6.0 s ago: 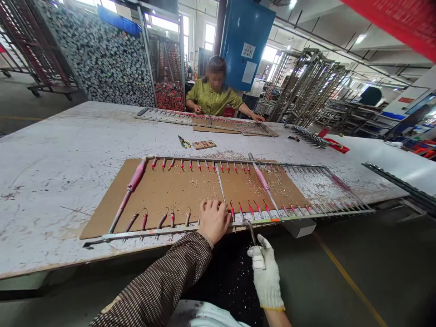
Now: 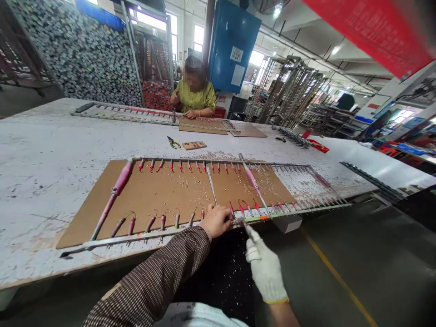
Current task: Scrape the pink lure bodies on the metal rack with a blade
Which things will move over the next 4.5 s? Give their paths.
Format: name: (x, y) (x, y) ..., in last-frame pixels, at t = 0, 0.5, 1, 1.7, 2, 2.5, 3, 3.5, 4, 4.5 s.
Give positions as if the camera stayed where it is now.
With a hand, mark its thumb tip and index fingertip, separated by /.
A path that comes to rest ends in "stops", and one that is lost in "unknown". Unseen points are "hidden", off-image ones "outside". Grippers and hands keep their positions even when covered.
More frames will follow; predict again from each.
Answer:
small metal hammer with wooden handle: (247, 230) (276, 218) (259, 220) (272, 217) (278, 215) (267, 219) (251, 227) (270, 214) (252, 222) (253, 229)
right hand: (252, 239)/(251, 225) (268, 240)/(272, 226) (259, 237)/(259, 222) unknown

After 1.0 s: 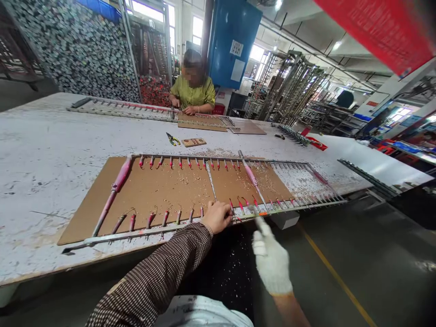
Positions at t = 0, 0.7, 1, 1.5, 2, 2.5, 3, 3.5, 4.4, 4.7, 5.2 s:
small metal hammer with wooden handle: (258, 220) (272, 216) (278, 215) (267, 218) (250, 227) (270, 214) (251, 221) (252, 228) (260, 221) (255, 228) (280, 221)

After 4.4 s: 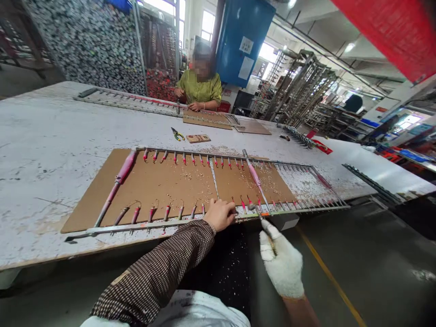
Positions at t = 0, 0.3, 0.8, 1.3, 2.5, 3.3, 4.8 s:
small metal hammer with wooden handle: (262, 223) (257, 229) (283, 224) hidden (255, 233) (265, 224) (261, 227)
right hand: (263, 238)/(262, 223) (262, 242)/(259, 228) (271, 241)/(274, 227) unknown

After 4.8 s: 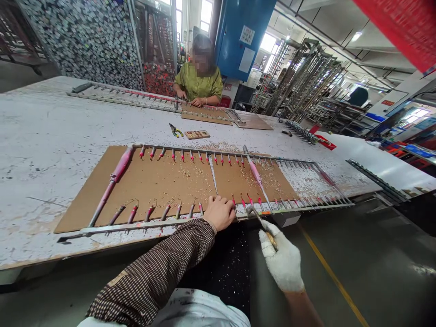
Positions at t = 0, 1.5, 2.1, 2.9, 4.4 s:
small metal hammer with wooden handle: (261, 223) (251, 228) (276, 225) (281, 224) (267, 221)
right hand: (263, 232)/(262, 221) (260, 241)/(258, 231) (267, 244)/(269, 233) (268, 241)/(269, 228) (265, 235)/(265, 220)

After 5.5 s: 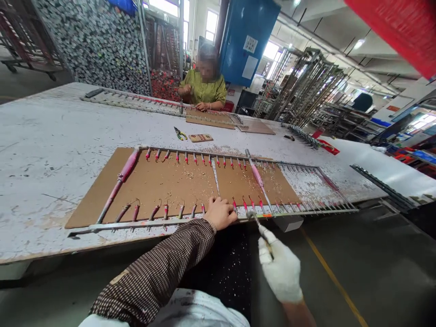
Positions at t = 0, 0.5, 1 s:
small metal hammer with wooden handle: (260, 229) (265, 220) (268, 229)
left hand: (233, 212)/(230, 216) (232, 210)/(228, 216) (233, 206)/(228, 204)
right hand: (263, 239)/(258, 226) (266, 237)/(264, 223) (270, 240)/(269, 229)

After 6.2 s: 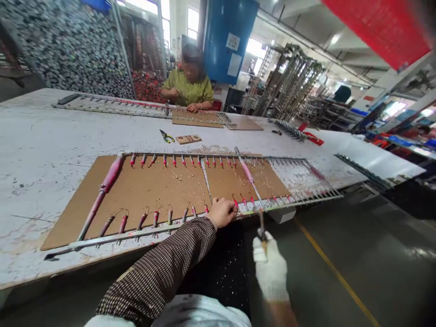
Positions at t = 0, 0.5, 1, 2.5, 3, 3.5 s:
small metal hammer with wooden handle: (262, 228) (287, 226) (276, 227) hidden (246, 224) (251, 226)
right hand: (258, 243)/(260, 237) (270, 238)/(278, 230) (264, 237)/(270, 230) unknown

